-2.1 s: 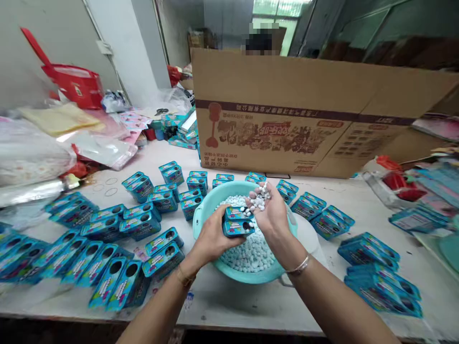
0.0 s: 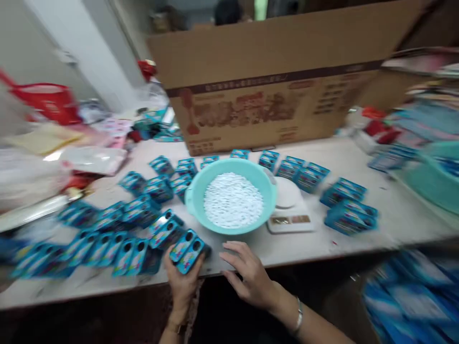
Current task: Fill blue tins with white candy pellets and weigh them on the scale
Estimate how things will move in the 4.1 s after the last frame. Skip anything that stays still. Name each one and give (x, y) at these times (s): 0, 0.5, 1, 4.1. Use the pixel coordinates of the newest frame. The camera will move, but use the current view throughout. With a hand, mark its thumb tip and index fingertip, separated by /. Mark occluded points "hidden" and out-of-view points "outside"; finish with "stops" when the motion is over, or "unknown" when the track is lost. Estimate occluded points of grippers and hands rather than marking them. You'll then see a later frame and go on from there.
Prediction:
pair of blue tins: (188, 252) (198, 241) stops
pair of blue tins: hidden hidden outside (227, 185)
right hand: (226, 270)/(217, 255) (393, 332)/(386, 316) outside unknown

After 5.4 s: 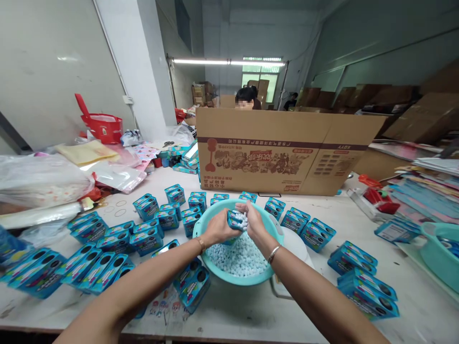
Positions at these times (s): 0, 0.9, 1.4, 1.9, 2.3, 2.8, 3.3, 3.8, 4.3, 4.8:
pair of blue tins: (236, 220) (231, 242) (238, 220) (239, 217) (238, 225) (225, 230) (223, 250) (234, 250) (239, 241) (245, 234)
left hand: (240, 233)/(232, 219) (233, 248)/(238, 230) (241, 230)/(235, 214) (244, 226)/(235, 212) (244, 229)/(233, 215) (230, 237)/(227, 211) (227, 240)/(230, 213) (226, 239)/(229, 211) (237, 239)/(232, 217) (241, 237)/(236, 219)
right hand: (248, 198)/(236, 206) (248, 225)/(247, 230) (246, 200)/(245, 204) (243, 195)/(244, 198) (245, 196)/(239, 197) (236, 222)/(235, 214) unknown

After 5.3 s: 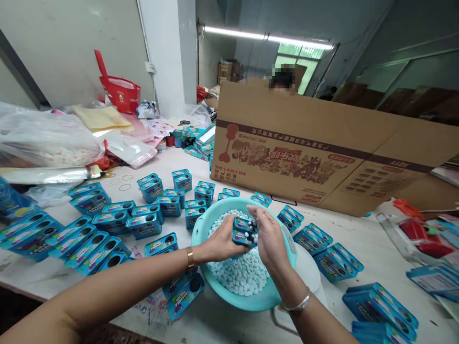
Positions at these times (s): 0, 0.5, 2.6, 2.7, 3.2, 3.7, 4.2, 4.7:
pair of blue tins: (244, 232) (244, 219) (315, 218) stops
left hand: (248, 248)/(243, 223) (249, 239)/(245, 213) outside outside outside unknown
right hand: (261, 207)/(254, 207) (272, 207)/(263, 198) outside outside unknown

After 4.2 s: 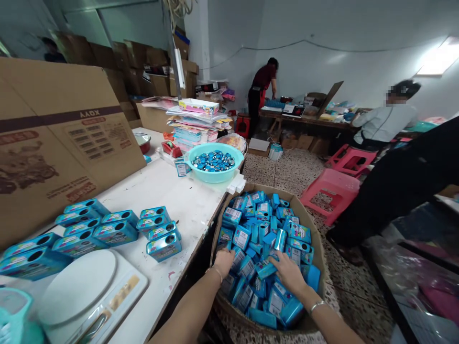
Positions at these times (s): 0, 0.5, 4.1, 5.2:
pair of blue tins: hidden (224, 271) outside outside
left hand: (235, 262)/(232, 255) (209, 296)/(204, 267) outside outside
right hand: (283, 269)/(269, 260) (257, 281)/(258, 269) outside outside

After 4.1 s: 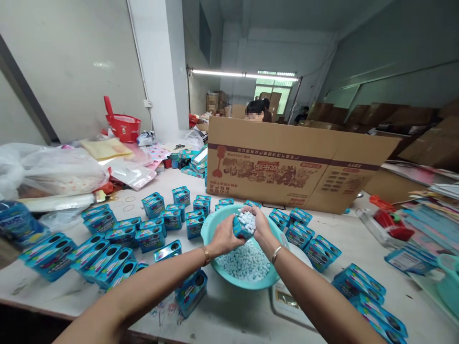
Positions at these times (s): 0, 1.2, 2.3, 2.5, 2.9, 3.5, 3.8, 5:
pair of blue tins: (243, 226) (235, 240) (243, 225) (243, 222) (234, 223) (231, 224) (233, 227) hidden
left hand: (242, 235)/(237, 218) (236, 251)/(238, 235) (246, 238)/(240, 220) (246, 236)/(240, 221) (239, 240)/(234, 215) (231, 238)/(231, 214) (237, 241)/(235, 216) unknown
right hand: (250, 204)/(247, 207) (248, 227)/(248, 231) (254, 199)/(247, 206) (252, 199)/(244, 206) (251, 201)/(242, 206) (234, 219)/(238, 220) (253, 206)/(253, 210) (254, 206)/(253, 208)

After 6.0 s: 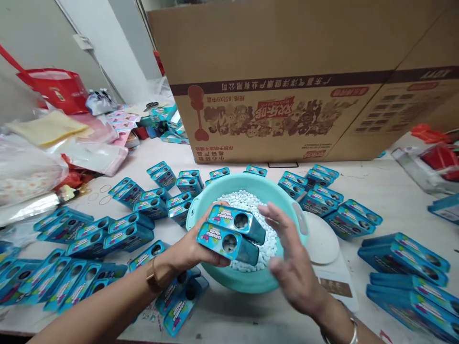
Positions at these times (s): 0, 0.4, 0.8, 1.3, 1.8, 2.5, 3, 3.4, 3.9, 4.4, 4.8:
pair of blue tins: (231, 234) (287, 289) outside (258, 315) (237, 304) (215, 295) (204, 301) (206, 305) stops
pair of blue tins: (416, 308) (416, 308) (416, 308) (416, 308) (416, 308) (416, 308) (416, 308) (416, 308) (436, 315) outside (363, 275)
white digital scale: (326, 260) (326, 260) (326, 260) (326, 260) (326, 260) (326, 260) (326, 260) (326, 260) (324, 259) (330, 287) (344, 308)
left hand: (230, 269)/(232, 208) outside/(282, 242) outside outside/(251, 292) (247, 322)/(218, 277) (221, 315)/(198, 275) (218, 313)/(182, 292) unknown
right hand: (270, 254)/(268, 206) outside/(304, 251) outside outside/(365, 330) (284, 281)/(287, 248) (276, 277)/(279, 260) (318, 305)/(322, 278) (421, 320)/outside (418, 319)/(454, 296) (447, 342)/outside (356, 290)/(377, 248)

